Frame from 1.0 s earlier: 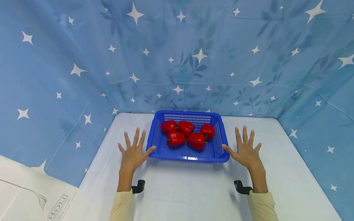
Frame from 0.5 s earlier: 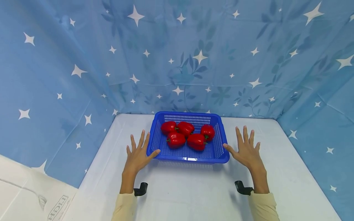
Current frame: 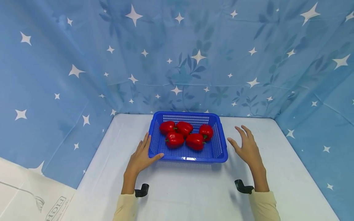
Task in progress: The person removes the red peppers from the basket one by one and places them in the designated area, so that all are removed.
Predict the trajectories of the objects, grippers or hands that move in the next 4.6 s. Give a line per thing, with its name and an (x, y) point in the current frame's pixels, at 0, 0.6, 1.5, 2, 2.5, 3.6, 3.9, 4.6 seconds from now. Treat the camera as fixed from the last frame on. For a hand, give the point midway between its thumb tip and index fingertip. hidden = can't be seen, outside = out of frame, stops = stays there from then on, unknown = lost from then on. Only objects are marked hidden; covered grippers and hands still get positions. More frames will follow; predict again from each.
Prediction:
right hand: (236, 134) (231, 130) (210, 129) (202, 133) (200, 134) (195, 140) stops

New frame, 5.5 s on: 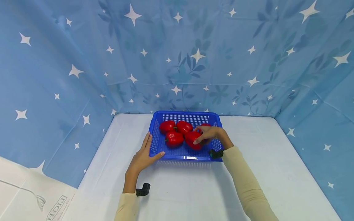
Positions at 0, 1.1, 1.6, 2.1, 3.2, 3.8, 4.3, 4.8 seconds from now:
red bell pepper: (194, 140) (196, 134) (198, 132) (199, 130) (205, 126) (218, 119) (233, 123) (235, 130)
right hand: (197, 138) (196, 133) (198, 131) (202, 127) (205, 122) (220, 115) (237, 118) (240, 127)

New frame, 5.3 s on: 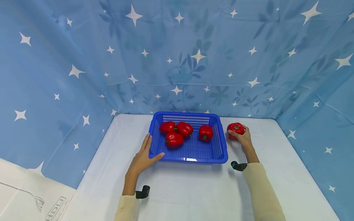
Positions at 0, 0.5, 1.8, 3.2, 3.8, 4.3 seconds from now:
right hand: (241, 129) (240, 129) (243, 130) (245, 109) (217, 112) (210, 118)

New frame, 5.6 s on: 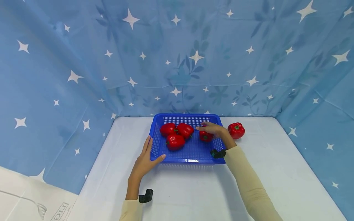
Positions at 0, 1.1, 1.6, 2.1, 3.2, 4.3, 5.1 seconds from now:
right hand: (203, 126) (201, 130) (202, 131) (202, 133) (203, 134) (205, 131) (202, 128)

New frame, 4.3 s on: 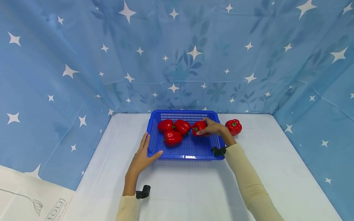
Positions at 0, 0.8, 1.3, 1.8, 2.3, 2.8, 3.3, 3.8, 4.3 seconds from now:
red bell pepper: (200, 129) (200, 126) (203, 120) (208, 118) (225, 111) (248, 108) (257, 121) (254, 127) (251, 129)
right hand: (202, 128) (200, 125) (204, 118) (211, 115) (229, 107) (251, 105) (262, 116) (259, 123) (258, 126)

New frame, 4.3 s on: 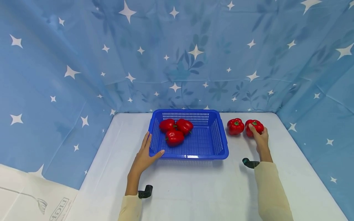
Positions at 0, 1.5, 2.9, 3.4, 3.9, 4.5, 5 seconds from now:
right hand: (260, 125) (258, 125) (262, 124) (270, 119) (263, 106) (232, 99) (204, 106)

